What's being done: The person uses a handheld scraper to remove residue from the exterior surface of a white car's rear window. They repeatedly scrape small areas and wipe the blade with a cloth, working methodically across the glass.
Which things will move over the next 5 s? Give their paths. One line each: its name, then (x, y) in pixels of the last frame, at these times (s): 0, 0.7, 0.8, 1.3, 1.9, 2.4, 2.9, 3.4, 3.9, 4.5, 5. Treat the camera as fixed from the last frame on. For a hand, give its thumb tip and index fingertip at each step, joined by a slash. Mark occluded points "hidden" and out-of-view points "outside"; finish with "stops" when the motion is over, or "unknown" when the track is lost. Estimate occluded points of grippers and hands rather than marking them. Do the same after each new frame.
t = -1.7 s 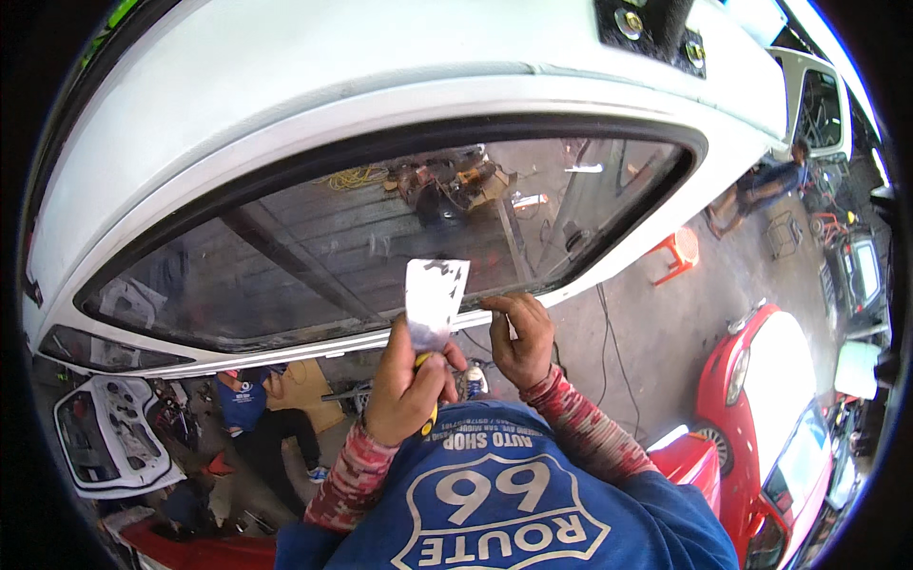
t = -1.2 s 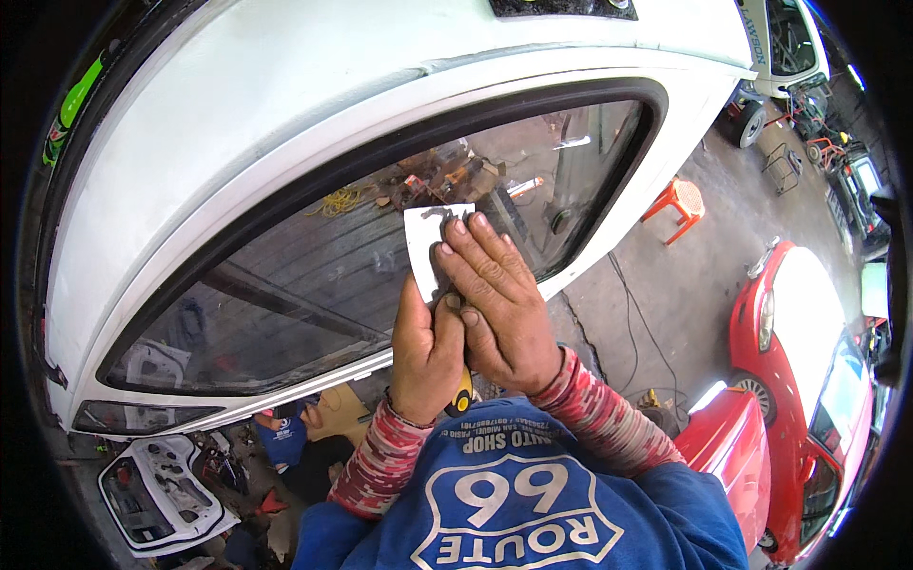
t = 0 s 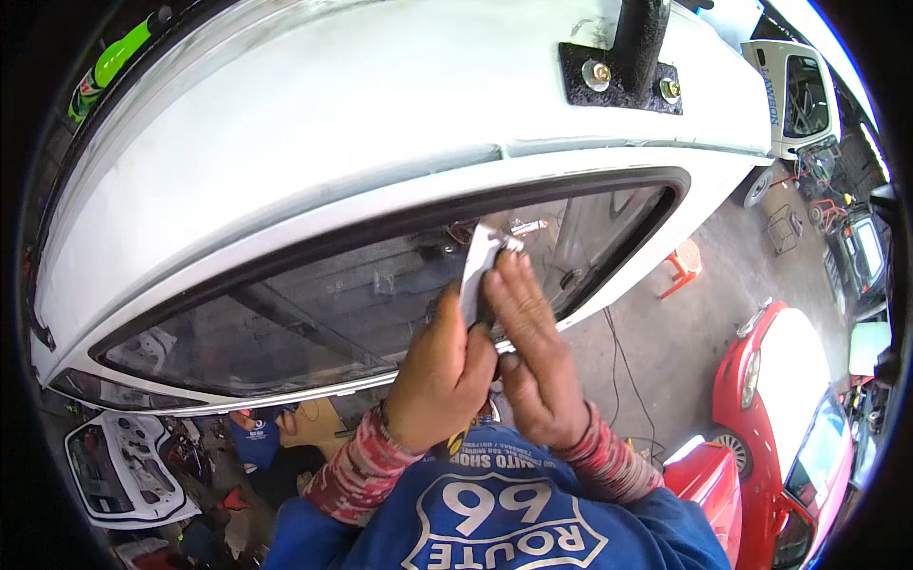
metal scraper with yellow and black handle: (475, 322) (474, 314) (458, 336) (479, 314) (480, 321) (470, 323) (467, 328) (479, 318) (467, 335) (488, 320) (451, 333)
left hand: (477, 337)/(473, 285) (477, 317)/(471, 270) (474, 318)/(467, 272) (489, 318)/(480, 274) (490, 310)/(493, 303) (476, 314)/(476, 296) (476, 318)/(477, 312) (491, 316)/(493, 307) (480, 326)/(476, 312) (484, 325)/(474, 315) (469, 326)/(458, 313)
right hand: (506, 366)/(487, 280) (484, 362)/(476, 272) (473, 366)/(463, 278) (488, 356)/(480, 278) (491, 266)/(476, 280) (470, 276)/(469, 301) (476, 275)/(470, 309) (493, 267)/(471, 285) (487, 279)/(463, 297) (510, 272)/(478, 285) (496, 260)/(465, 277)

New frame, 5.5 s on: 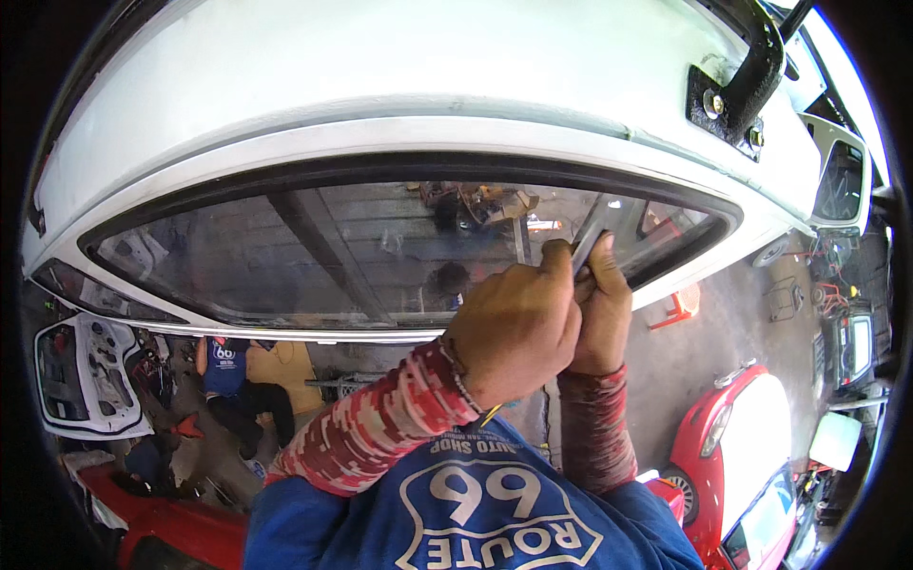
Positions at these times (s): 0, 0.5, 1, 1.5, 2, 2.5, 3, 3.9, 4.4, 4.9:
metal scraper with yellow and black handle: (564, 285) (503, 301) (475, 363) (299, 407) (293, 395) (332, 387) (368, 399) (424, 358) (518, 312) (572, 302)
left hand: (559, 298)/(548, 274) (531, 298)/(519, 275) (481, 369)/(477, 347) (307, 409)/(316, 397) (298, 401)/(309, 395) (335, 394)/(356, 372) (365, 418)/(389, 391) (414, 376)/(429, 337) (505, 332)/(518, 278) (560, 326)/(563, 275)
right hand: (596, 235)/(555, 224) (566, 230)/(541, 253) (593, 292)/(575, 288) (492, 233)/(574, 236) (478, 225)/(556, 220) (441, 349)/(430, 338) (434, 364)/(417, 371) (459, 339)/(485, 312) (517, 329)/(565, 280) (559, 326)/(606, 276)

